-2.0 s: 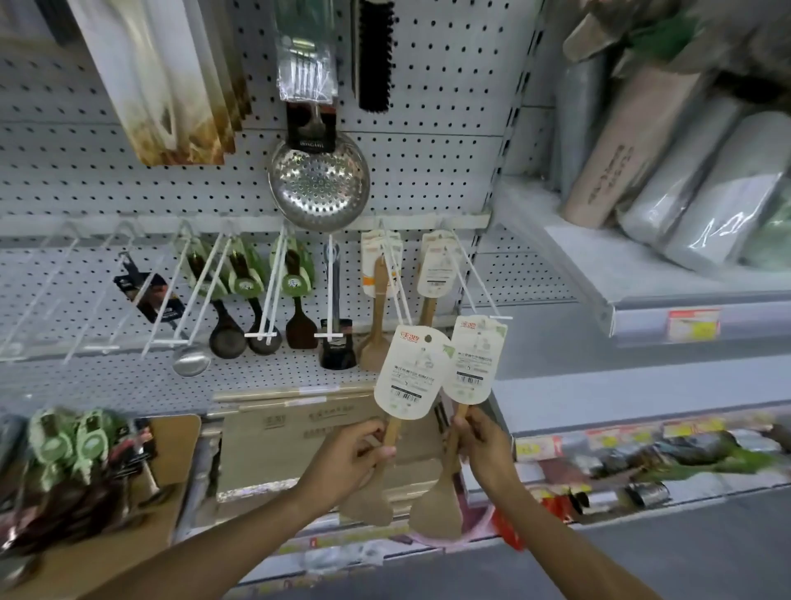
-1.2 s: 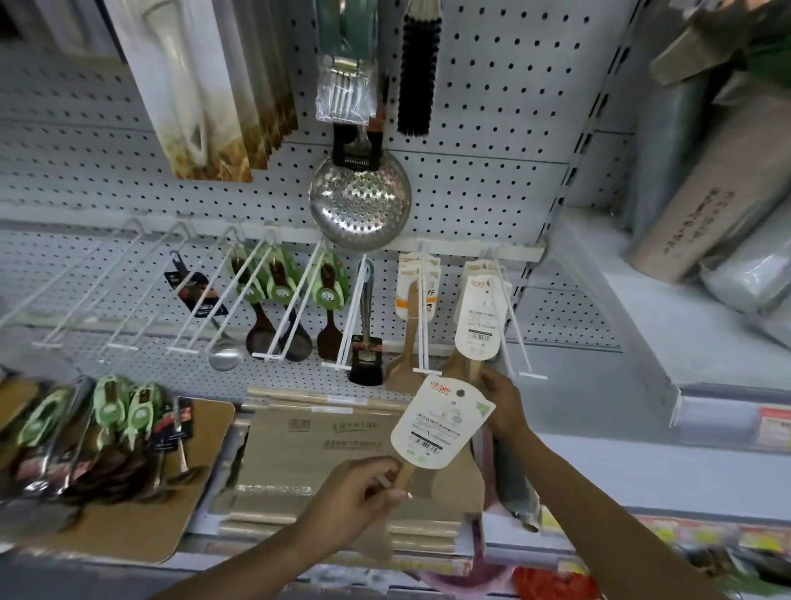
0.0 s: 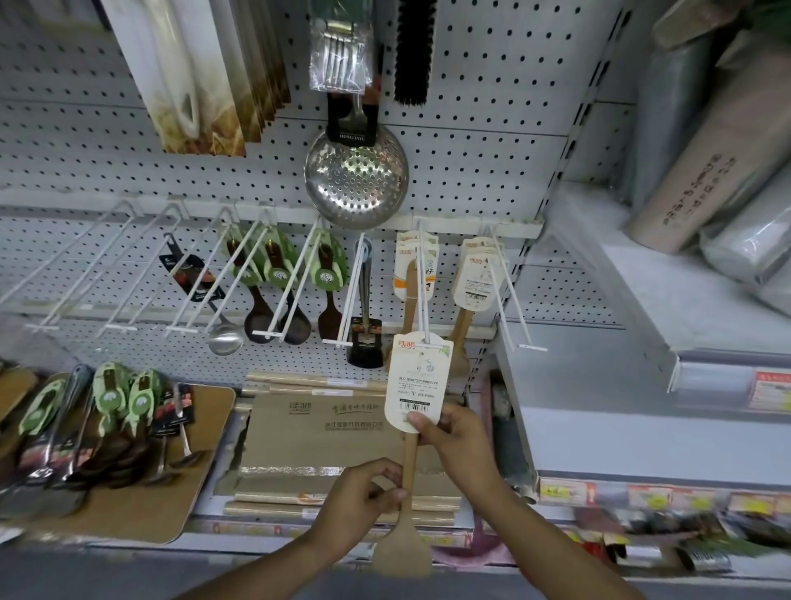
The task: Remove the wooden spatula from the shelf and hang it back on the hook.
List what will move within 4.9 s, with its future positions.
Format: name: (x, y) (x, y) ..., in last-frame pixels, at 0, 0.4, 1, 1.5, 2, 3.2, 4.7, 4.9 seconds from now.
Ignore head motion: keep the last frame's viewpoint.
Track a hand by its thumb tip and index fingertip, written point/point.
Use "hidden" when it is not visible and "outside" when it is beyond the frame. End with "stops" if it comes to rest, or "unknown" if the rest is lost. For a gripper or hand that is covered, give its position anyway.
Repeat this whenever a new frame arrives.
wooden spatula with white label: (410, 452) (401, 447) (408, 416) (411, 367) (405, 321) hidden hidden hidden
left hand: (405, 491)/(407, 485) (407, 483)/(407, 479) (411, 456)/(401, 463) (410, 399)/(411, 398) (392, 368)/(387, 331) outside outside outside
right hand: (412, 417)/(407, 405) (402, 412)/(398, 403) (410, 380)/(406, 369) unknown

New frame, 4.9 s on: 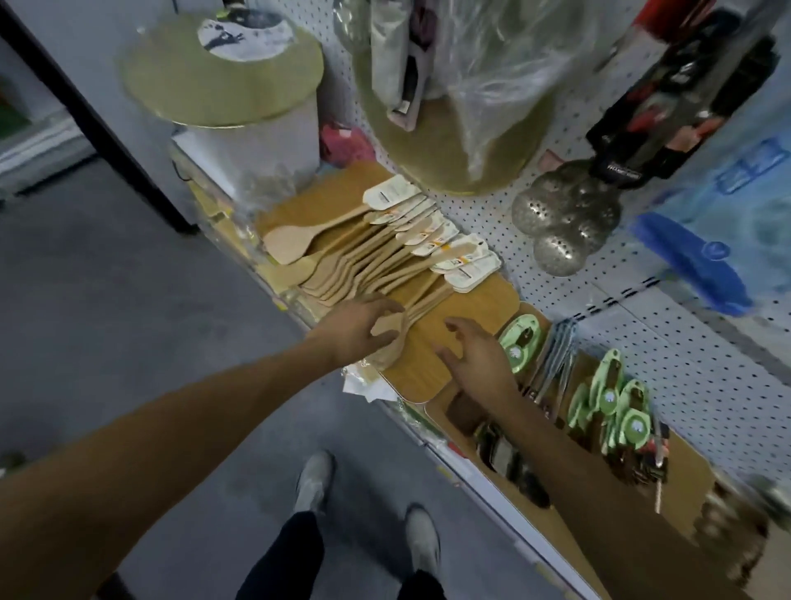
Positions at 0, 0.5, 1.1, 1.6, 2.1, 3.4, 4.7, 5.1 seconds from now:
wooden spatula with white label: hidden (418, 290) (443, 310) (516, 439) (787, 596) hidden outside outside
wooden spatula with white label: (429, 303) (427, 300) (463, 322) (550, 449) outside hidden outside outside
left hand: (396, 334)/(399, 307) (405, 303)/(400, 311) (435, 329)/(435, 323) (501, 475)/(507, 472) outside unknown
right hand: (435, 348)/(445, 323) (420, 292)/(420, 313) (461, 325)/(456, 333) (547, 443)/(546, 461) outside unknown

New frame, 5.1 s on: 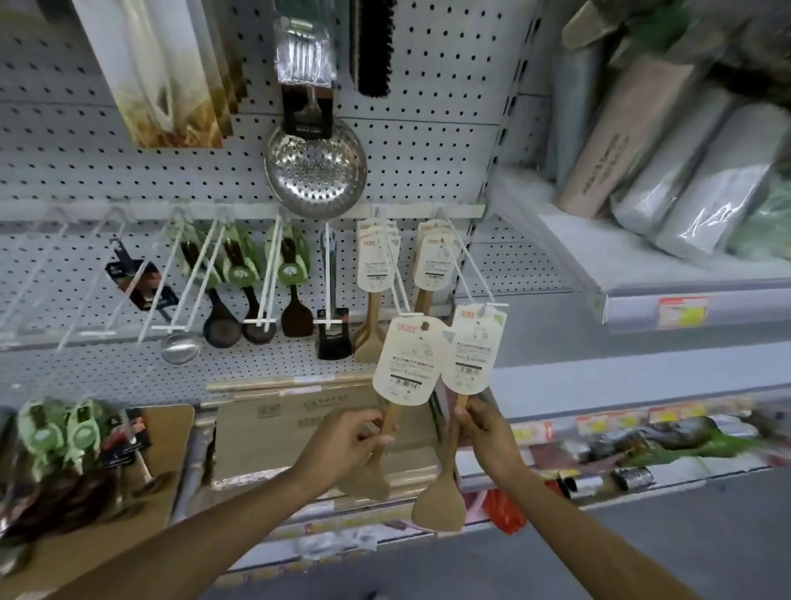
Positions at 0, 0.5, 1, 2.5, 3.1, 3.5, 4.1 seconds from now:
wooden spatula with white label: (391, 418) (410, 406) (399, 406) (401, 420) (388, 357) (387, 343) (375, 306)
wooden spatula with white label: (459, 414) (451, 388) (442, 342) (426, 304) stops
left hand: (395, 438)/(401, 434) (411, 428)/(416, 428) (402, 429)/(402, 426) (404, 458)/(407, 455) (385, 397)/(390, 389) (384, 378)/(393, 372) (301, 390)/(303, 373)
right hand: (456, 406)/(454, 421) (452, 377)/(453, 391) (442, 330)/(439, 340) (393, 390)/(388, 381) (379, 328)/(377, 319) (380, 313)/(377, 310) (356, 358)/(348, 344)

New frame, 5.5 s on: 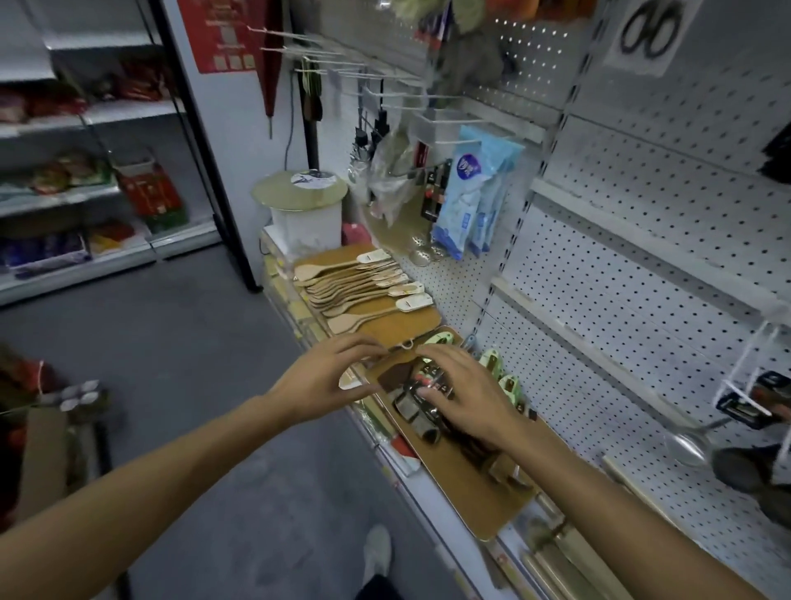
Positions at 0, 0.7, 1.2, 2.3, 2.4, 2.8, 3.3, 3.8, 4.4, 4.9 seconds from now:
wooden spatula with white label: hidden hidden hidden (378, 323) (382, 324) (397, 344) (453, 367) (591, 480) outside outside
wooden spatula with white label: (377, 313) (377, 313) (377, 313) (384, 329) (386, 332) (406, 361) (481, 402) (646, 549) outside outside
left hand: (381, 386)/(387, 349) (343, 298)/(349, 280) (354, 299)/(359, 290) (378, 324)/(377, 321) (377, 326)/(381, 323) (387, 350)/(395, 345) (431, 385)/(438, 374) (563, 508)/(577, 489) outside outside
right hand: (417, 384)/(417, 345) (369, 301)/(372, 281) (360, 306)/(369, 299) (381, 318)/(381, 322) (383, 321)/(383, 323) (402, 350)/(403, 355) (465, 400)/(468, 404) (628, 550)/(624, 547) outside outside

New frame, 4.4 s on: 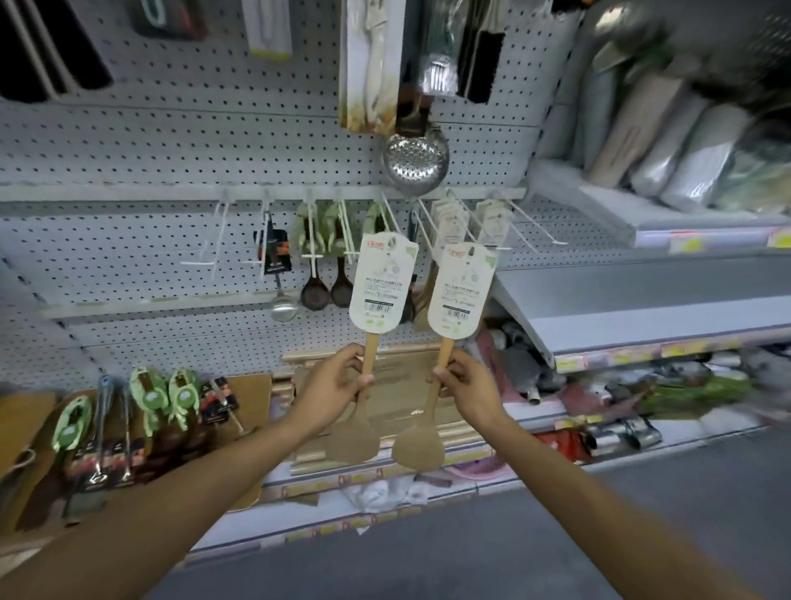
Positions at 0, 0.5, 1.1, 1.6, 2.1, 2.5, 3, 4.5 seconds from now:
wooden spatula with white label: (370, 353) (432, 328) (465, 320) (496, 310) (499, 314) (511, 313) (502, 312) (478, 300)
wooden spatula with white label: (442, 359) (500, 343) (519, 335) (525, 324) (519, 322) (519, 312) (497, 280) (488, 266)
left hand: (371, 377)/(372, 366) (431, 350)/(434, 343) (458, 342)/(462, 334) (489, 333)/(485, 330) (491, 336)/(486, 335) (498, 337)/(496, 334) (489, 340)/(492, 335) (472, 338)/(469, 346)
right hand: (435, 368)/(436, 368) (496, 344)/(493, 357) (514, 330)/(516, 344) (518, 327)/(521, 331) (513, 330)/(508, 327) (511, 317)/(514, 318) (498, 286)/(496, 289) (466, 278)/(461, 274)

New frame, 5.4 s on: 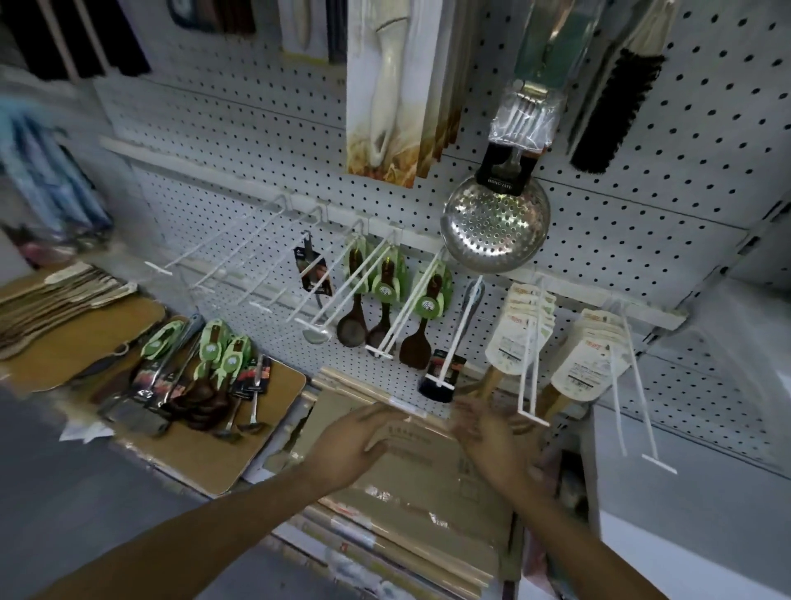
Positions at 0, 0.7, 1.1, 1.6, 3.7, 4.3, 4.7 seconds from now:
wooden spatula with orange-striped label: hidden hidden hidden hidden (34, 322) (1, 315) (20, 336)
wooden spatula with orange-striped label: hidden hidden (17, 317) (17, 317) (13, 315) outside outside
left hand: (393, 441)/(407, 412) (24, 422)/(45, 376) outside outside (25, 325)/(36, 328) outside outside/(12, 347)
right hand: (444, 417)/(446, 398) (83, 416)/(85, 375) outside outside (27, 324)/(40, 330) (2, 343)/outside (20, 366)/(4, 363)

